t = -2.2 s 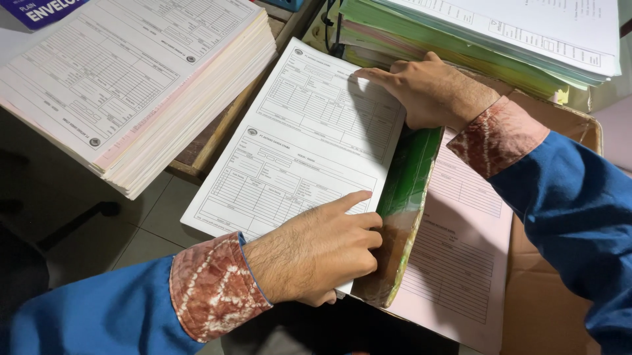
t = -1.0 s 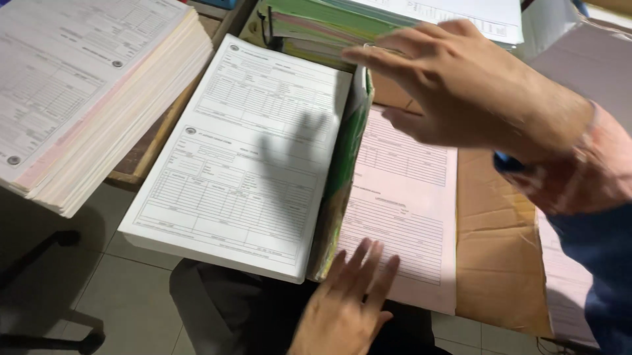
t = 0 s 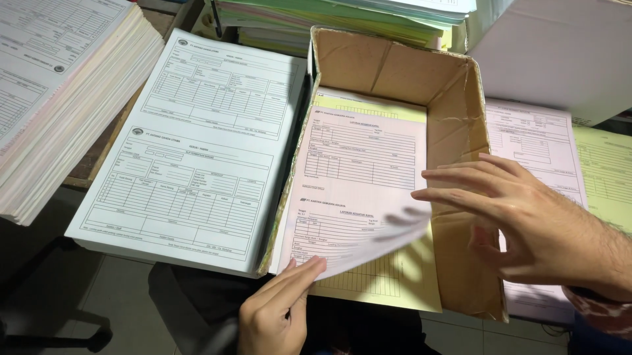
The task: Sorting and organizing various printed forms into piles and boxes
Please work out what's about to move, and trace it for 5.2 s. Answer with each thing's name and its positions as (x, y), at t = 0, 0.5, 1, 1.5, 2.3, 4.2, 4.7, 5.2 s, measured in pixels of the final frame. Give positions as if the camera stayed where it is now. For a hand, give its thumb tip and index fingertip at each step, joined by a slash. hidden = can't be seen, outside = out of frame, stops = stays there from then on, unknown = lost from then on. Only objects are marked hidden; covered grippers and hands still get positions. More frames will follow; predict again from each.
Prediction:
pink ship activity report form: (360, 189) (452, 222) (578, 251) (564, 222) (536, 206) (545, 200) stops
yellow form with one large table: (390, 276) (390, 276) (390, 276) (390, 276) (390, 276) (377, 186) (411, 237) (629, 258)
left hand: (309, 280)/(324, 263) (371, 339)/(382, 313) unknown
right hand: (489, 241)/(415, 193) (491, 208)/(490, 198) outside (618, 270)/outside (593, 342)/(629, 284) (567, 292)/(577, 247) (461, 161)/(440, 159) outside

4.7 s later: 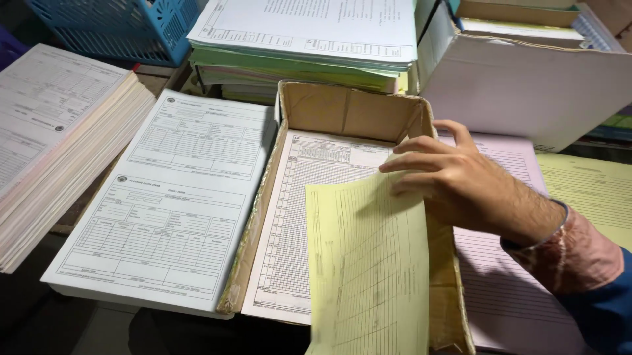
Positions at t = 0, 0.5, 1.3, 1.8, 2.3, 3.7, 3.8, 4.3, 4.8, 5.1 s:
yellow form with one large table: (367, 271) (542, 277) outside (622, 253) (610, 254) (586, 230) stops
white form with dense grid: (291, 217) (291, 217) (291, 217) (291, 217) (291, 217) (327, 213) (328, 219) (331, 226) stops
left hand: outside/(330, 337) outside/(505, 349) (624, 292)/outside outside outside/(613, 303) (313, 337)/(343, 312) (320, 341)/(341, 322) (290, 350)/(305, 331) (288, 346)/(297, 339) outside
right hand: (410, 194)/(389, 193) outside outside outside outside unknown

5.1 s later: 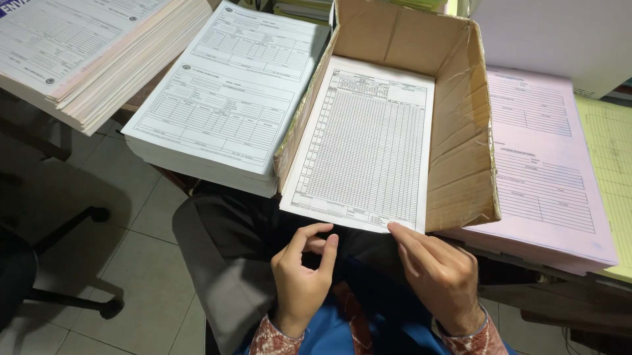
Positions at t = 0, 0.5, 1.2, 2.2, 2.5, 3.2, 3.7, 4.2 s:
white form with dense grid: (363, 143) (363, 158) (339, 152) (217, 101) (212, 119) (237, 104) stops
left hand: (333, 236)/(330, 230) (315, 228)/(298, 226) (304, 182)/(305, 178) (105, 126)/(100, 126) (99, 144)/(91, 141) (145, 123)/(132, 116) (135, 116)/(127, 110) (138, 116)/(123, 108)
right hand: (400, 235)/(390, 228) (401, 258)/(393, 255) (370, 262)/(375, 250) (256, 123)/(248, 97) (259, 28)/(251, 15) (322, 45)/(290, 20) (328, 53)/(284, 22) (327, 54)/(281, 25)

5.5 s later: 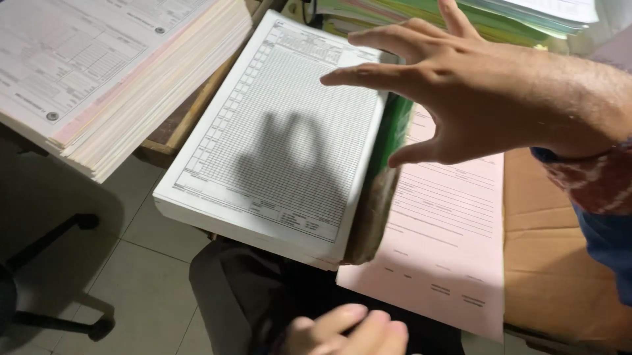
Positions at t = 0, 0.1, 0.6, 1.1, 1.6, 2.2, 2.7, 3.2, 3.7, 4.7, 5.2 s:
pink form with dark title box: (444, 222) (444, 222) (465, 219) outside outside outside outside outside stops
yellow four-panel form: hidden hidden (363, 188) (363, 188) (363, 188) (363, 188) (363, 188) (389, 187) (423, 265) (607, 309) outside
left hand: (367, 345)/(395, 339) outside/(467, 336) (431, 313)/(464, 304) outside outside outside outside (430, 333)/(444, 280) outside outside outside
right hand: (395, 168)/(326, 81) (419, 165)/(363, 77) (584, 330)/(549, 249) outside outside outside outside outside outside outside outside

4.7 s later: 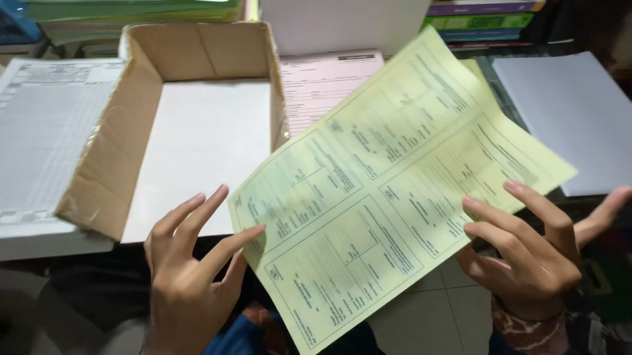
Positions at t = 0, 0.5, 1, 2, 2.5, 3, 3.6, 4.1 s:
yellow four-panel form: (380, 187) (553, 179) (487, 174) (458, 130) (454, 131) (444, 121) stops
blank white sheet: (202, 158) (202, 158) (202, 158) (202, 158) (202, 158) (202, 158) (194, 196) (151, 161)
left hand: (249, 234)/(259, 230) (445, 216)/(502, 165) (475, 156)/(482, 153) (486, 219)/(497, 188) (450, 191)/(450, 199) (350, 216)/(345, 193) (163, 277)/(180, 271) (53, 256)/(80, 267)
right hand: (457, 220)/(462, 233) (606, 236)/(580, 235) (569, 227)/(579, 225) (525, 189)/(508, 185) (534, 198)/(553, 178) (542, 202)/(566, 183) (405, 227)/(431, 209) (225, 289)/(221, 280)

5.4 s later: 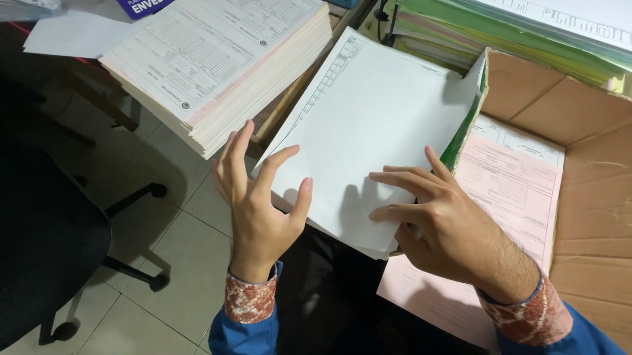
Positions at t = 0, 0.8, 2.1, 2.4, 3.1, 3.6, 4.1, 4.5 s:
blank white sheet: (370, 143) (361, 129) (373, 146) (378, 155) (365, 131) stops
pink form with dense fine print: (489, 212) (489, 212) (489, 212) (489, 212) (489, 212) (471, 235) (464, 236) (470, 242)
left hand: (306, 178)/(298, 152) (319, 203)/(299, 125) (398, 27)/outside (460, 113)/(456, 69) (572, 327)/(569, 314) (477, 316)/(489, 314) (421, 315)/(446, 285) (419, 294)/(462, 290)
right hand: (408, 224)/(372, 225) (389, 247)/(391, 204) (380, 243)/(390, 196) (382, 242)/(390, 194) (500, 335)/(510, 273) (598, 331)/(602, 325) outside/(576, 334) (599, 307)/(585, 289)

